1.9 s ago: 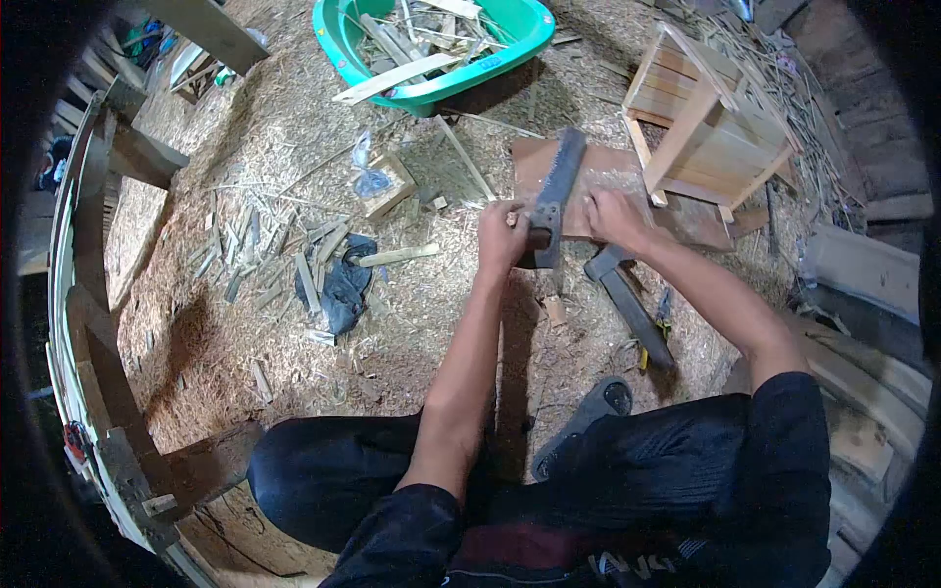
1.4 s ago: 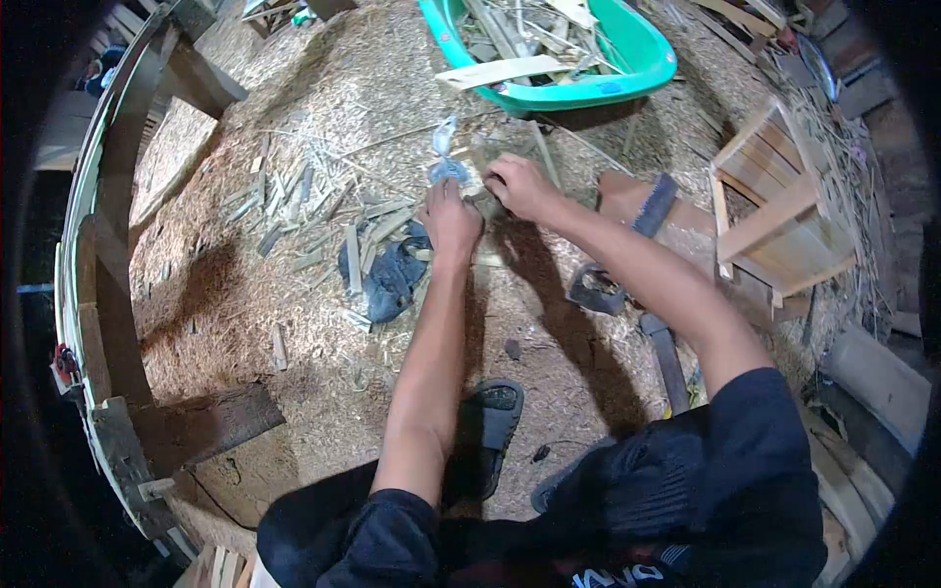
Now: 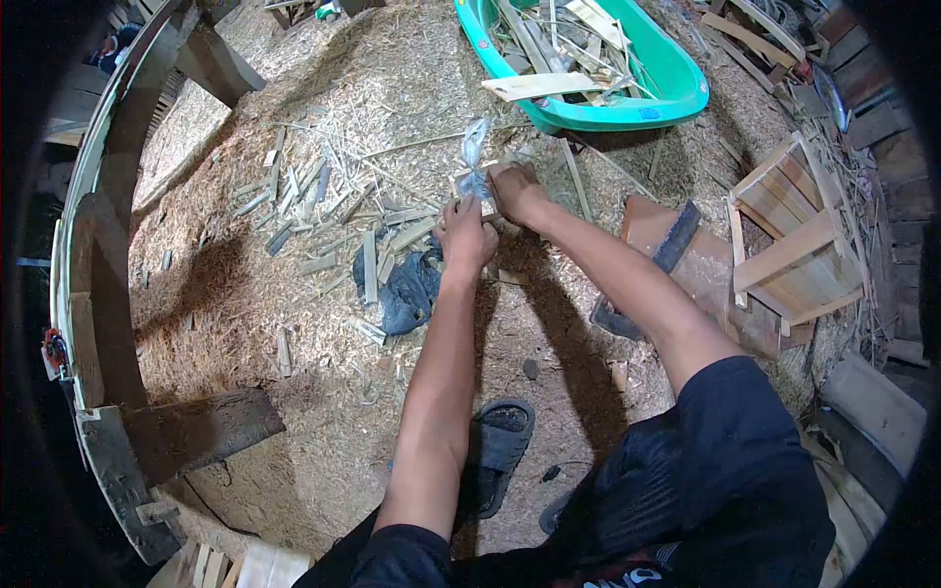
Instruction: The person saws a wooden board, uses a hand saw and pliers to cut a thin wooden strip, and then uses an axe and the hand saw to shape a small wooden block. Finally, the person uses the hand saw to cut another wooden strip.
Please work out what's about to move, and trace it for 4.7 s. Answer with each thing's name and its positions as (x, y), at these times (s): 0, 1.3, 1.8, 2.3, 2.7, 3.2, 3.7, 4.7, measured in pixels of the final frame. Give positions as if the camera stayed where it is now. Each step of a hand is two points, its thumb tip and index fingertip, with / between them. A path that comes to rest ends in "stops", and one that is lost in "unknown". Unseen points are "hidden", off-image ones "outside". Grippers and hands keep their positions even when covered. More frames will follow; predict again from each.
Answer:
hand saw with dark handle: (665, 257) (665, 257) (665, 257) (665, 257) (665, 257) (665, 257) (674, 295) (737, 312)
left hand: (482, 228)/(476, 198) (544, 232)/(531, 214) (501, 221)/(493, 203) (486, 224)/(476, 200) (481, 222)/(473, 196) (471, 213)/(461, 196) (631, 285)/(605, 279) (659, 267)/(662, 256)
right hand: (497, 188)/(496, 183) (580, 171)/(574, 166) (561, 184)/(554, 181) (491, 191)/(487, 181) (490, 188)/(491, 182) (498, 173)/(502, 169) (632, 197)/(628, 191) (705, 270)/(704, 263)

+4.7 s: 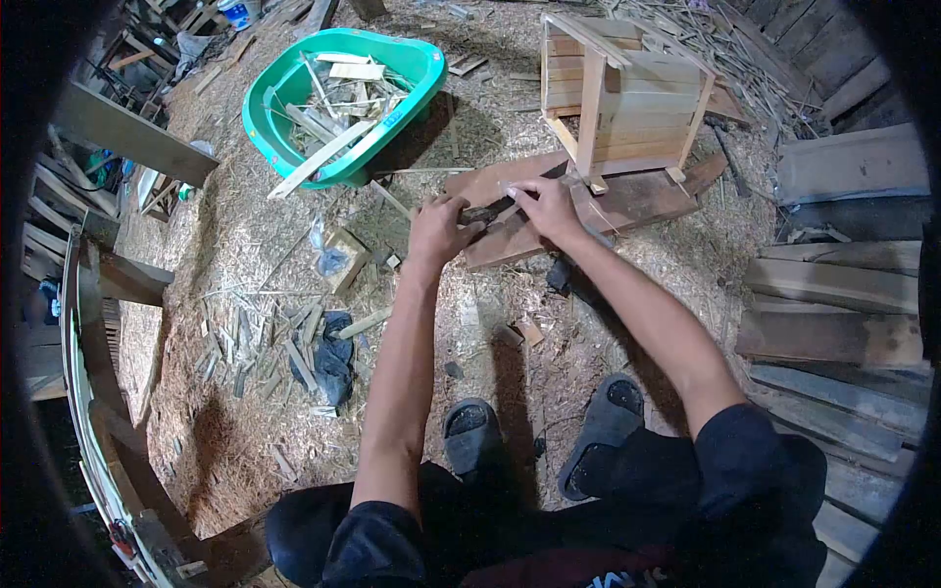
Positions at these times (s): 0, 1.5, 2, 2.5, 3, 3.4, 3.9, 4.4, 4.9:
hand saw with dark handle: (496, 207) (504, 192) (509, 188) (517, 190) (501, 204) (495, 208) (492, 207) (490, 212) (482, 214)
axe: (566, 279) (566, 279) (566, 279) (566, 279) (600, 300) (592, 299) (545, 220) (539, 222) (528, 229)
left hand: (468, 222)/(466, 212) (477, 214)/(473, 202) (472, 219)/(473, 204) (477, 213)/(476, 205) (482, 209)/(480, 209) (487, 210)/(477, 207) (479, 214)/(475, 212) (473, 220)/(474, 214) (469, 222)/(472, 211)
right hand: (512, 193)/(513, 188) (490, 200)/(491, 197) (490, 199)/(493, 197) (492, 203)/(491, 198) (551, 275)/(572, 265) (566, 301)/(575, 282) (519, 220)/(531, 214) (521, 226)/(536, 213) (513, 234)/(528, 223)

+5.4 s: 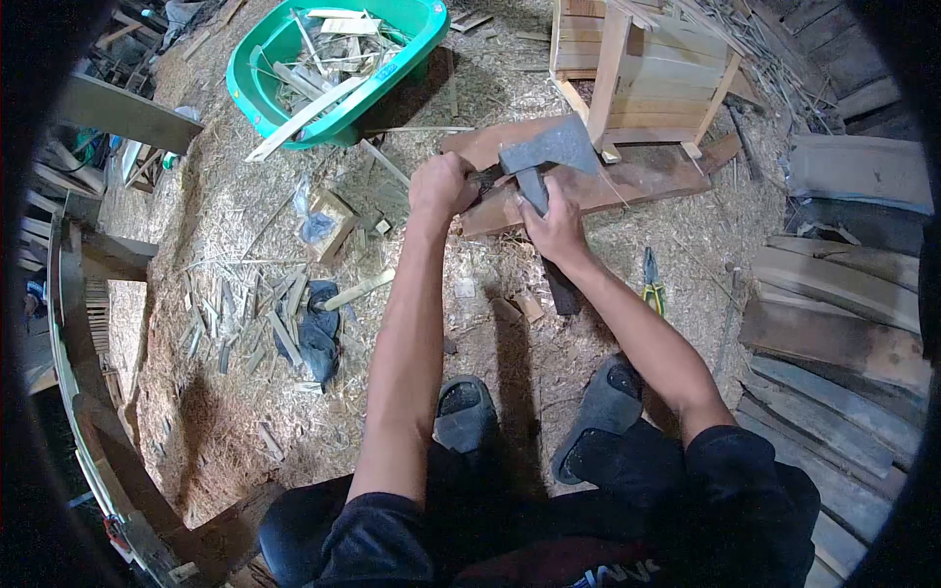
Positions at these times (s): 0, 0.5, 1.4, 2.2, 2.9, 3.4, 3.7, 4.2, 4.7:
hand saw with dark handle: (490, 176) (489, 181) (473, 193) (480, 186) (473, 193) (481, 192) (481, 189) (488, 183) (448, 154)
axe: (537, 196) (533, 194) (518, 203) (518, 196) (517, 201) (525, 199) (531, 197) (544, 197) (558, 225)
left hand: (468, 181)/(469, 175) (466, 188)/(464, 181) (458, 195)/(455, 192) (459, 195)/(456, 192) (457, 198)/(452, 196) (468, 197)/(461, 193) (463, 199)/(459, 195) (465, 196)/(459, 191) (433, 177)/(431, 172)
right hand: (521, 199)/(537, 189) (517, 201)/(533, 189) (506, 210)/(522, 199) (507, 203)/(521, 194) (505, 207)/(520, 198) (508, 207)/(522, 192) (511, 206)/(524, 194) (518, 201)/(533, 190) (544, 215)/(564, 211)

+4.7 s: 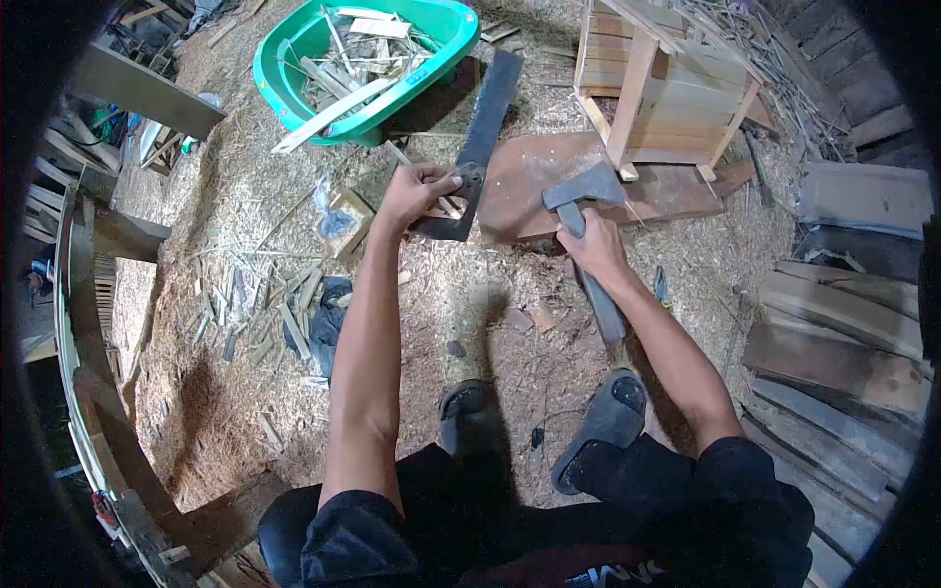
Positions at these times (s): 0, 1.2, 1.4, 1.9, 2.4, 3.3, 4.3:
hand saw with dark handle: (473, 162) (605, 170) (573, 135) outside (419, 55) (465, 33) (469, 51)
axe: (581, 238) (700, 443) stops
yellow and green pliers: (660, 285) (657, 290) (668, 232) (768, 85) (671, 137) (680, 163) (714, 71)
left hand: (457, 183)/(455, 179) (595, 230)/(600, 197) (579, 190)/(615, 149) (540, 50)/(582, 33) (380, 43)/(434, 88) outside/(487, 63) (449, 22)/(486, 86)
right hand: (562, 228)/(581, 225) (645, 293)/(661, 291) (647, 231)/(656, 205) (715, 91)/(667, 40) (662, 180)/(568, 84) (625, 248)/(558, 129) (621, 174)/(646, 138)

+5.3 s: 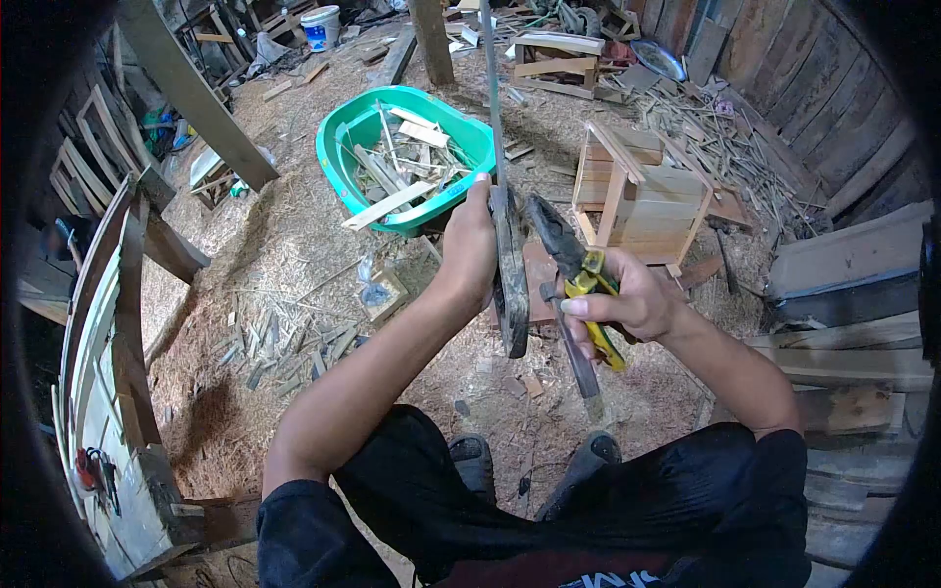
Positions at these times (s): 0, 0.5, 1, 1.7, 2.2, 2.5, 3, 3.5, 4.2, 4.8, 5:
hand saw with dark handle: (501, 194) (506, 192) (506, 192) (507, 201) (504, 210) (506, 214) (498, 208) (496, 209) (522, 216) (530, 222) (528, 224)
yellow and green pliers: (579, 273) (575, 274) (574, 272) (572, 277) (567, 275) (567, 275) (586, 260) (588, 234) (577, 240) (598, 224) (609, 221)
left hand: (482, 176)/(508, 212) (482, 175)/(507, 207) (480, 170)/(511, 216) (484, 183)/(508, 220) (487, 201)/(510, 229) (493, 207)/(517, 229) (480, 201)/(502, 226) (476, 191)/(499, 226) (508, 195)/(527, 234) (515, 205)/(531, 248) (512, 201)/(528, 246)
right hand: (568, 307)/(562, 296) (564, 310)/(560, 296) (562, 305)/(562, 296) (560, 311)/(557, 299) (554, 313)/(544, 276) (553, 315)/(546, 268) (565, 290)/(572, 280) (582, 252)/(589, 255) (583, 259)/(595, 238) (597, 249)/(605, 229) (582, 235)/(582, 233)

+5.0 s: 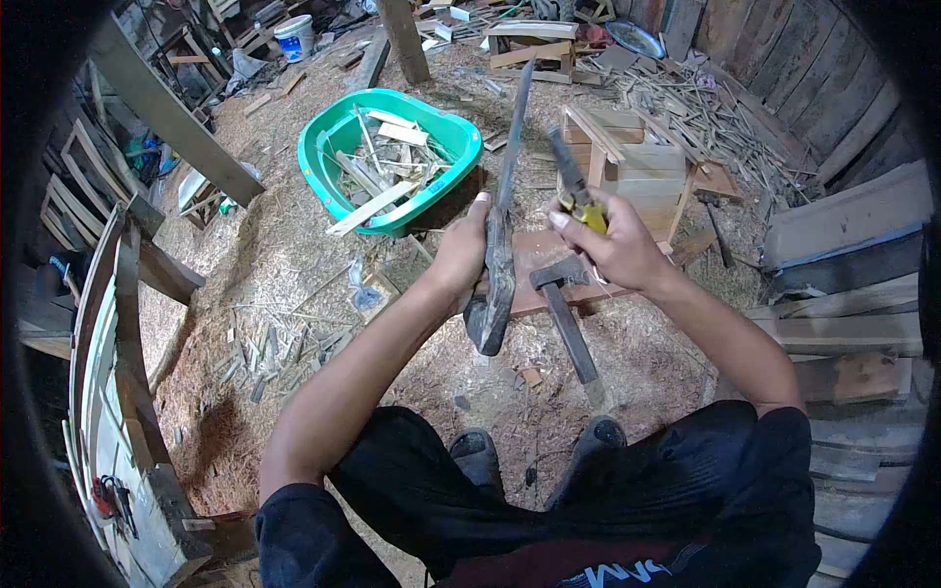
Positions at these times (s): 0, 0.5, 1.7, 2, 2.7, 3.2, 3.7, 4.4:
yellow and green pliers: (581, 203) (556, 220) (553, 246) (578, 218) (548, 216) (558, 212) (550, 216) (587, 175)
left hand: (483, 192)/(504, 236) (493, 199)/(519, 234) (501, 199)/(523, 240) (476, 174)/(501, 220) (490, 188)/(512, 233) (489, 187)/(508, 237) (493, 191)/(513, 238) (500, 202)/(518, 239)
right hand: (554, 220)/(555, 218) (528, 234)/(533, 227) (543, 252)/(532, 216) (547, 234)/(541, 209) (548, 213)/(549, 189) (563, 221)/(555, 189) (563, 216)/(555, 187) (569, 206)/(560, 175)

